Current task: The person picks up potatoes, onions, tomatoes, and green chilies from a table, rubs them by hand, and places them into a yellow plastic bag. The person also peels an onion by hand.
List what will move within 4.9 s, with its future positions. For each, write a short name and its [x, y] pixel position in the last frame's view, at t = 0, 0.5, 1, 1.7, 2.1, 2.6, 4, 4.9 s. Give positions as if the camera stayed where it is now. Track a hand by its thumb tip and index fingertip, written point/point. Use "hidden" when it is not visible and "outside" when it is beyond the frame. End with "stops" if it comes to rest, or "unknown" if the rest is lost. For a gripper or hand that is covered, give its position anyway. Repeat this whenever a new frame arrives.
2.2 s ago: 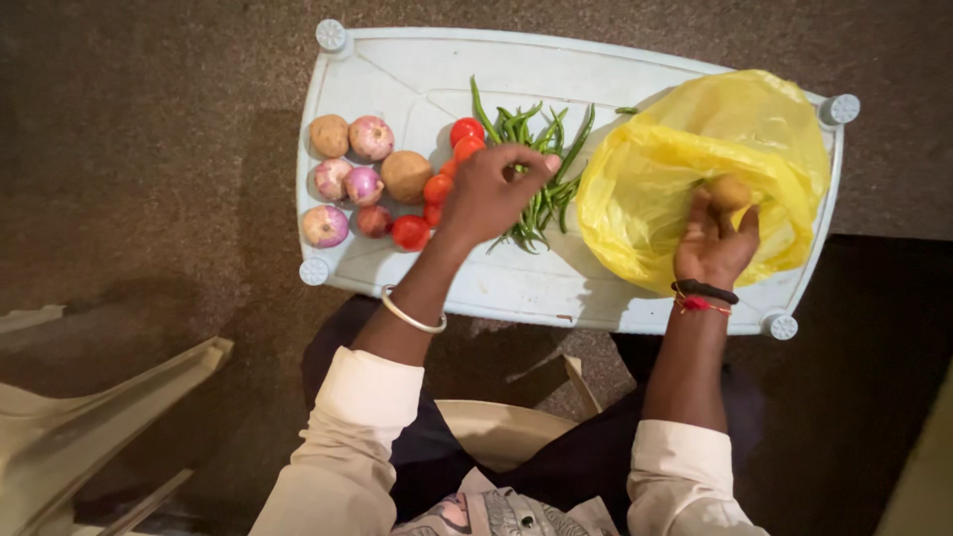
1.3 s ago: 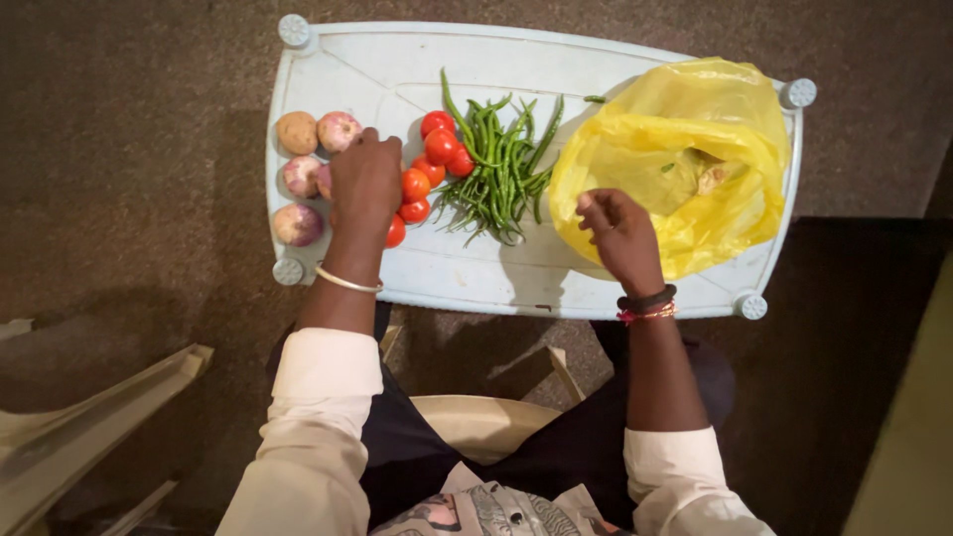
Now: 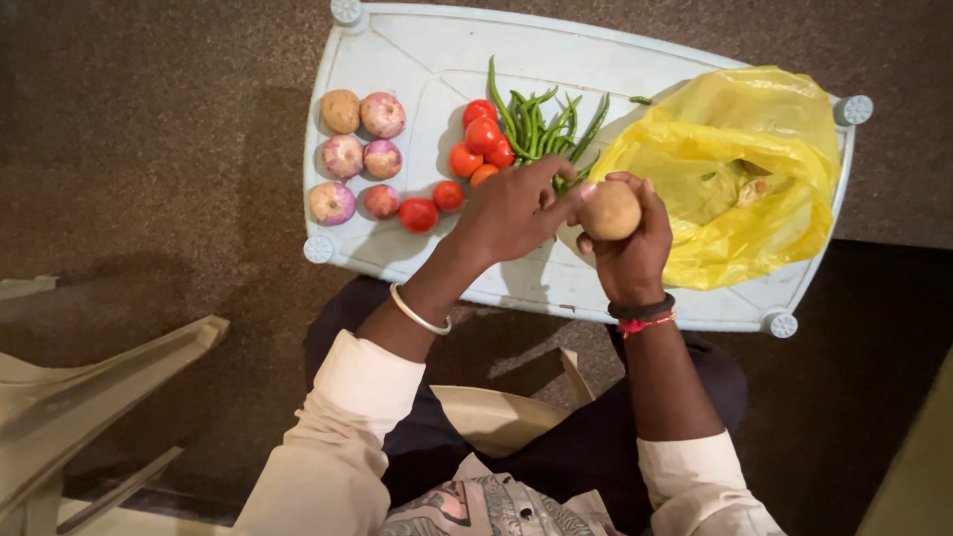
large tan potato: [609, 210] [593, 222] [615, 218] [603, 223] [619, 227] [619, 220] [609, 217] [600, 213]
left hand: [591, 199]/[570, 180] [592, 189]/[563, 218] [625, 234]/[614, 194] [615, 196]/[600, 196] [635, 268]/[622, 196] [640, 258]/[627, 196] [609, 263]/[599, 190] [609, 257]/[610, 181]
right hand: [651, 181]/[605, 176] [632, 187]/[582, 203] [663, 190]/[585, 215] [650, 190]/[594, 213] [669, 185]/[594, 209] [673, 186]/[598, 193] [660, 174]/[583, 180] [642, 173]/[581, 184]

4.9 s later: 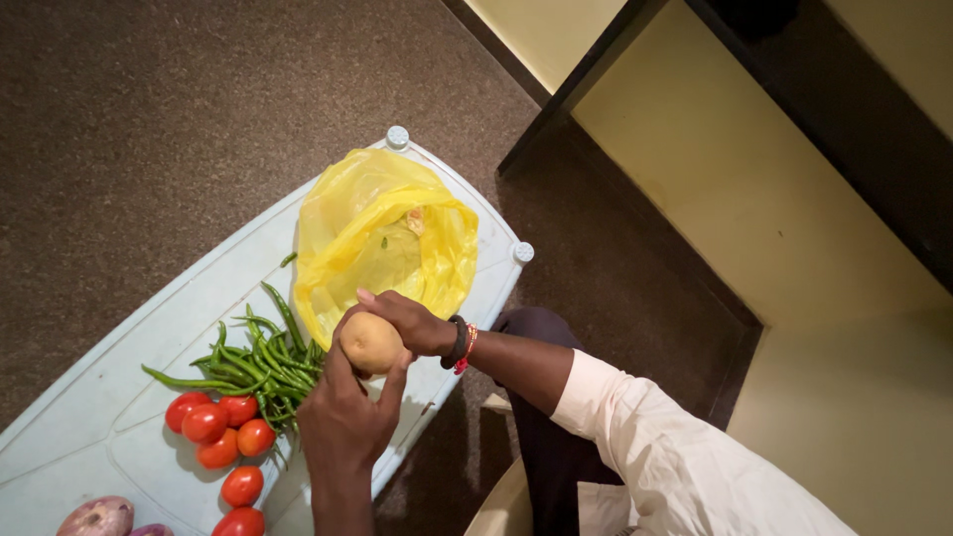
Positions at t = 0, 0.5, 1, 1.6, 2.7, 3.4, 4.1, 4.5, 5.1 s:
large tan potato: [371, 342] [366, 351] [366, 377] [354, 357] [368, 373] [355, 387] [370, 395] [360, 381] [372, 384]
left hand: [406, 359]/[348, 324] [396, 360]/[337, 324] [337, 363]/[326, 363] [358, 374]/[319, 371] [347, 382]/[326, 364] [365, 379]/[330, 364] [398, 401]/[344, 374] [365, 383]/[323, 367] [385, 392]/[344, 367]
right hand: [361, 292]/[343, 337] [363, 301]/[345, 331] [356, 327]/[330, 369] [356, 307]/[343, 360] [359, 319]/[341, 365] [357, 334]/[329, 372] [363, 321]/[327, 386] [370, 319]/[341, 400] [363, 311]/[325, 373]

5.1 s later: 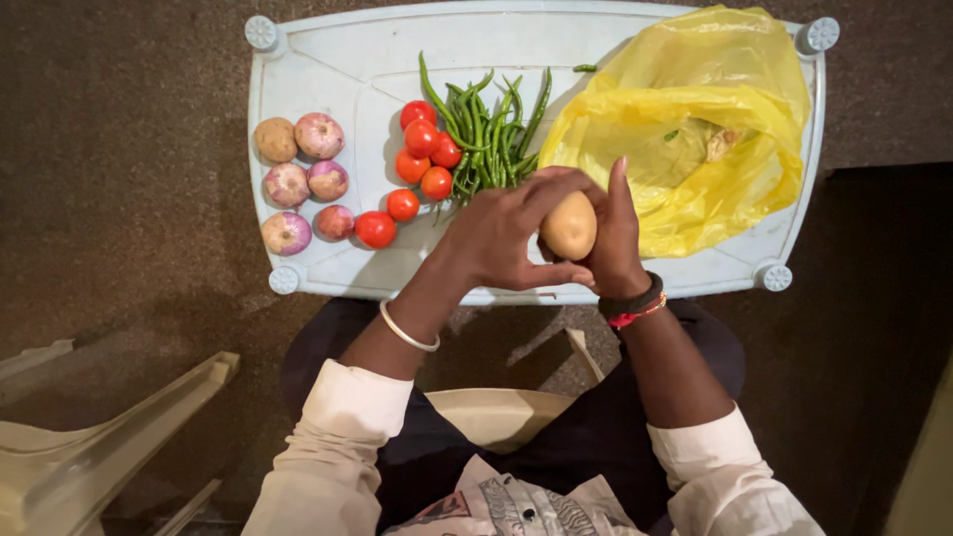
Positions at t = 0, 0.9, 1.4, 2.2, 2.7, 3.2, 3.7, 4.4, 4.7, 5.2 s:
left hand: [574, 242]/[566, 188] [581, 258]/[573, 190] [583, 249]/[547, 178] [567, 203]/[549, 192] [562, 204]/[547, 191] [555, 210]/[526, 202] [575, 262]/[534, 217] [560, 208]/[556, 181] [581, 264]/[565, 196] [584, 266]/[559, 167]
right hand: [628, 158]/[540, 177] [621, 161]/[544, 186] [616, 172]/[533, 229] [615, 165]/[548, 189] [611, 172]/[537, 198] [618, 169]/[544, 189] [616, 191]/[558, 179] [617, 173]/[539, 190] [635, 167]/[533, 183] [628, 173]/[541, 175]

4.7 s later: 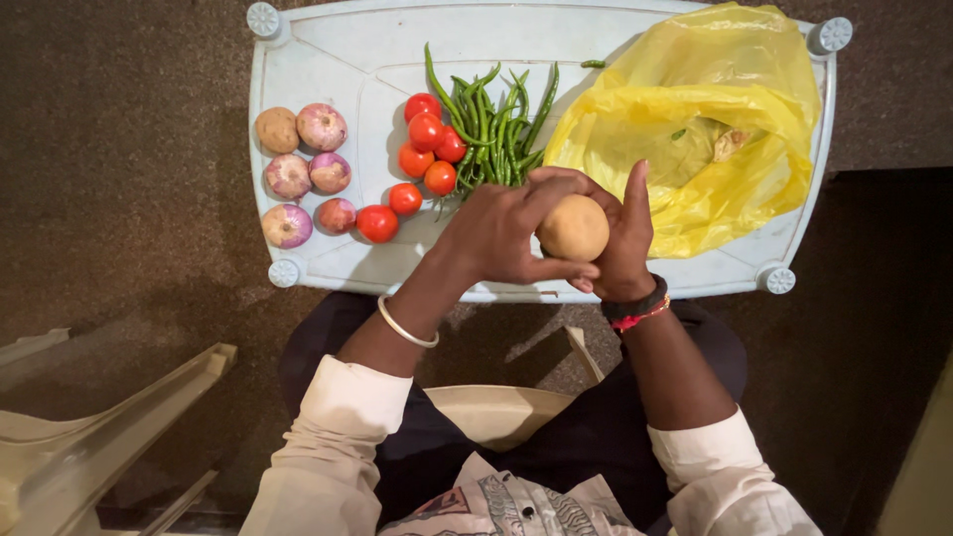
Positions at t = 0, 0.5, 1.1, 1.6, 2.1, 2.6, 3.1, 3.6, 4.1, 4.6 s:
large tan potato: [573, 229] [573, 208] [581, 206] [569, 191] [526, 137] outside hidden hidden hidden hidden
left hand: [589, 262]/[574, 192] [591, 264]/[568, 162] [584, 240]/[553, 192] [584, 230]/[557, 179] [565, 198]/[530, 210] outside [429, 27]/[420, 13] [368, 132]/[340, 75] [284, 135]/[256, 89] [300, 128]/[280, 87]
right hand: [646, 164]/[541, 178] [638, 170]/[548, 170] [638, 165]/[563, 180] [635, 169]/[558, 174] [590, 168]/[578, 188] [557, 191]/[564, 197] [546, 188]/[557, 186] [541, 200]/[557, 193] [530, 202]/[546, 190] [526, 208]/[543, 191]

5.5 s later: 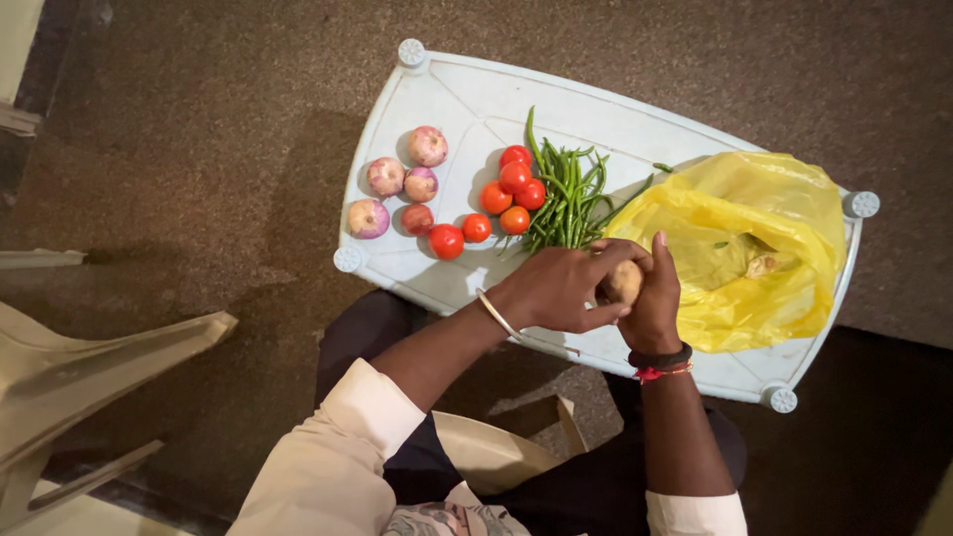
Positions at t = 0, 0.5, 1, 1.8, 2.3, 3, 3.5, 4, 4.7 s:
left hand: [622, 305]/[636, 257] [627, 300]/[633, 259] [625, 297]/[626, 254] [620, 280]/[618, 262] [618, 282]/[619, 262] [614, 310]/[627, 276] [614, 316]/[612, 262] [631, 310]/[630, 254] [619, 314]/[620, 254]
right hand: [665, 234]/[598, 248] [677, 241]/[596, 254] [658, 240]/[604, 261] [647, 246]/[591, 258] [659, 245]/[590, 253] [662, 250]/[588, 253] [667, 249]/[595, 245] [676, 249]/[600, 253] [666, 253]/[594, 251]

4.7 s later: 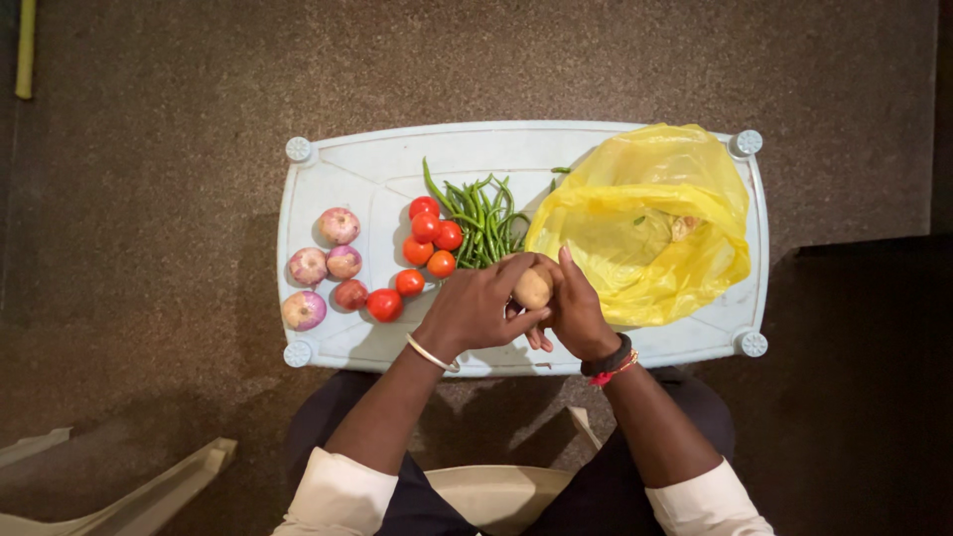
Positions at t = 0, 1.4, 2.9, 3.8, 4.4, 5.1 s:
left hand: [548, 315]/[531, 260] [549, 318]/[536, 260] [544, 312]/[522, 282] [546, 310]/[524, 270] [538, 296]/[521, 281] [535, 281]/[526, 263]

